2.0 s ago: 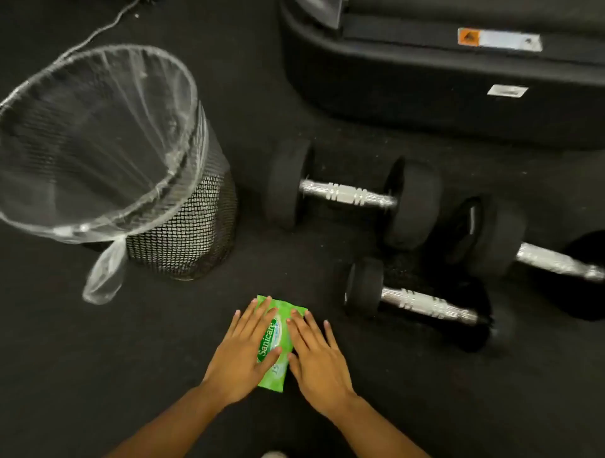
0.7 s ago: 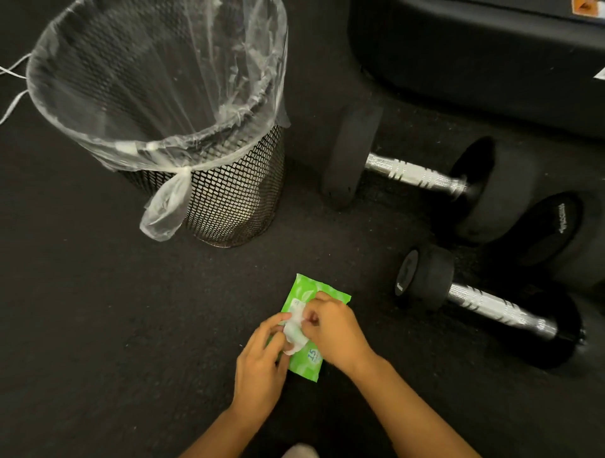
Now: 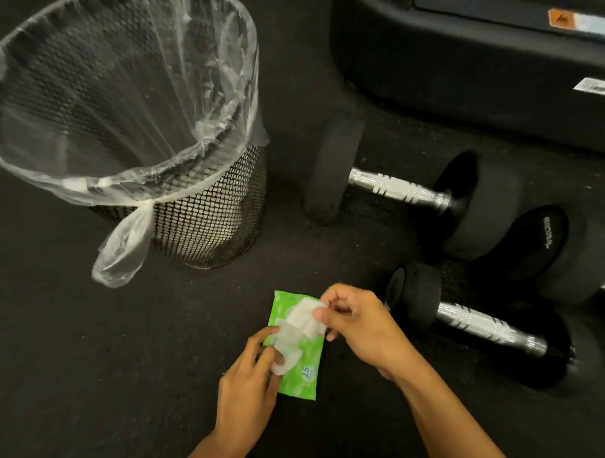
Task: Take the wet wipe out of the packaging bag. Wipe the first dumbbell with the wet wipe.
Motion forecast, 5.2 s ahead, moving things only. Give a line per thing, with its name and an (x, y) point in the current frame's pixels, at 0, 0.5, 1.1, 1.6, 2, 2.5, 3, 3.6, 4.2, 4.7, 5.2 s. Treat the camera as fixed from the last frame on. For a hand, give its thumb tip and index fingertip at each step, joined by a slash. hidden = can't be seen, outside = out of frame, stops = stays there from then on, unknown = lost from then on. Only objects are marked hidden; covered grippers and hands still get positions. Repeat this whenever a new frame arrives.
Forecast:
white wet wipe: (307, 316) (365, 249) (365, 173) (359, 173) (364, 176) (361, 175) (356, 175) (355, 177) (362, 185) (358, 182) (354, 176)
green wet wipe packet: (296, 346) (296, 341) (300, 310) stops
left hand: (284, 382)/(282, 368) (315, 323)/(288, 274) (358, 166)/(357, 116) (359, 164)/(359, 122) (359, 165)/(361, 123) (357, 166)/(359, 124) stops
right hand: (312, 311)/(318, 316) (369, 247)/(367, 240) (373, 176)/(360, 170) (367, 171)/(355, 173) (362, 170)/(354, 175) (364, 167)/(357, 173) (366, 175)/(356, 175) (360, 191)/(354, 171) (370, 209)/(365, 176) (363, 213)/(361, 180) (356, 210)/(356, 178)

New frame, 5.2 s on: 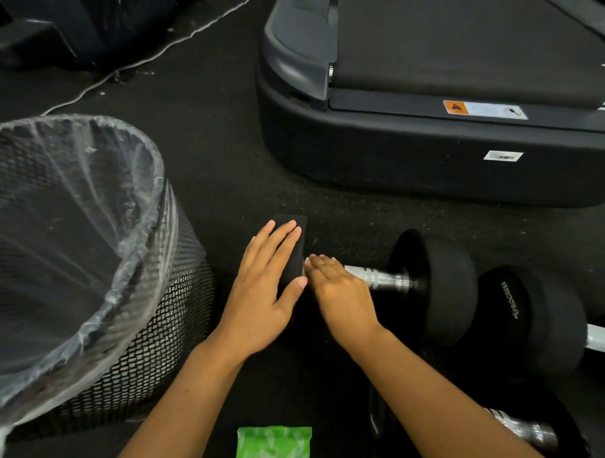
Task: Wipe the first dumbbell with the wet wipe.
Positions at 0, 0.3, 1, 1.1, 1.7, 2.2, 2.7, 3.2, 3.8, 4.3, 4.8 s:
white wet wipe: (308, 267) (310, 269) (326, 265) (318, 266) (322, 269) (312, 273) (322, 273) (323, 271) (324, 275) (312, 275) (369, 266)
left hand: (306, 274)/(297, 225) (306, 274)/(297, 226) (306, 276)/(297, 228) (305, 274)/(296, 226) (305, 276)/(297, 228) (306, 276)/(299, 226) (306, 276)/(298, 227) (306, 275)/(297, 225) (307, 275)/(298, 226) (307, 276)/(298, 225) (368, 272)/(363, 230)
right hand: (317, 303)/(310, 270) (322, 270)/(306, 260) (325, 260)/(320, 269) (323, 262)/(312, 268) (323, 265)/(311, 267) (320, 278)/(306, 261) (332, 278)/(315, 266) (331, 273)/(318, 274) (341, 282)/(316, 256) (341, 296)/(315, 265) (368, 270)/(361, 240)

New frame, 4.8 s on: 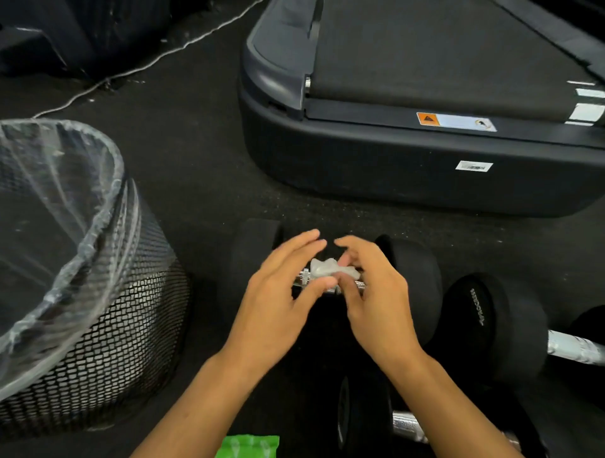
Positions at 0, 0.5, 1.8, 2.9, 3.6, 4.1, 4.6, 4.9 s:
white wet wipe: (332, 270) (332, 281) (335, 274) (355, 288) (333, 274) (348, 283) (337, 289) (344, 285)
left hand: (330, 276)/(326, 234) (320, 296)/(326, 273) (326, 279)/(337, 269) (356, 288)/(357, 276) (324, 279)/(335, 274) (345, 285)/(347, 277) (321, 291)/(333, 275) (335, 281)/(343, 271)
right hand: (333, 274)/(325, 244) (381, 268)/(385, 237) (387, 275)/(398, 244) stops

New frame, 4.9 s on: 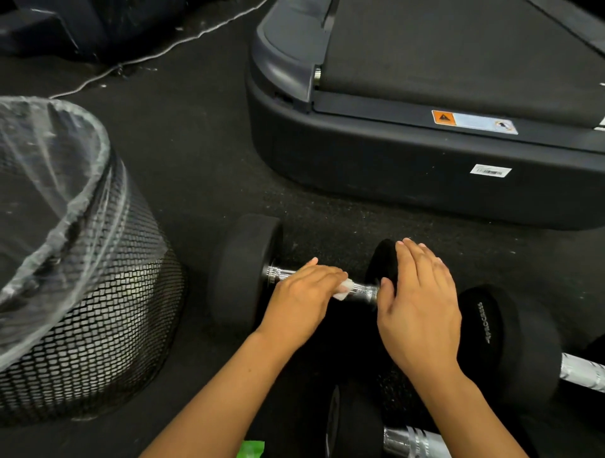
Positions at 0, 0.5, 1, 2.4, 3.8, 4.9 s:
white wet wipe: (342, 289) (341, 284) (335, 278) (334, 282) (354, 283) (341, 287)
left hand: (333, 284)/(342, 274) (343, 279)/(341, 286) (331, 274)/(333, 270) (321, 297)/(330, 280) (356, 279)/(347, 283) (337, 291)/(341, 279)

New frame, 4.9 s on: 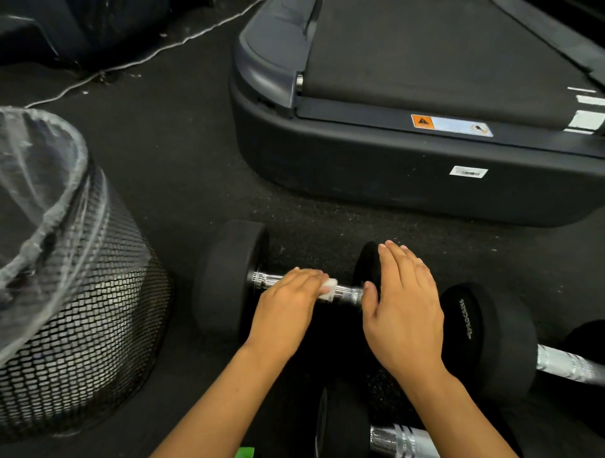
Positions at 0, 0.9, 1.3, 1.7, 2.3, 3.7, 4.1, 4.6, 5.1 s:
white wet wipe: (327, 289) (328, 292) (333, 290) (320, 288) (307, 285) (262, 276) (278, 273) (268, 284) (263, 278)
left hand: (322, 293)/(327, 281) (324, 295)/(325, 284) (329, 288)/(338, 267) (318, 296)/(320, 243) (264, 295)/(259, 237) (257, 289)/(260, 237) stops
right hand: (372, 280)/(384, 247) (371, 282)/(385, 250) (371, 281)/(383, 249) (324, 291)/(322, 276) (314, 293)/(304, 269) (270, 285)/(263, 264) (279, 268)/(276, 274) (283, 305)/(267, 278) (272, 285)/(264, 261)

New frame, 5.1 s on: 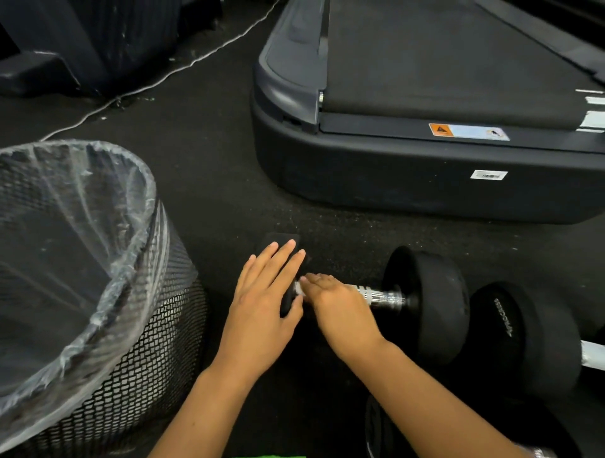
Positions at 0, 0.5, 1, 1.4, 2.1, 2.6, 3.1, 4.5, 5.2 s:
white wet wipe: (301, 287) (308, 286) (328, 286) (329, 289) (339, 292) (325, 290) (374, 301) (391, 289) (393, 293)
left hand: (302, 299)/(302, 249) (300, 299)/(303, 248) (301, 299)/(301, 249) (301, 298)/(302, 248) (301, 300)/(302, 249) (301, 301)/(301, 249) (367, 307)/(371, 280) (390, 279)/(384, 290) (386, 288)/(384, 293)
right hand: (311, 294)/(300, 271) (313, 282)/(310, 283) (330, 273)/(331, 280) (337, 295)/(326, 288) (353, 305)/(341, 295) (347, 308)/(325, 288) (378, 306)/(392, 288) (416, 275)/(416, 251) (417, 275)/(417, 251)

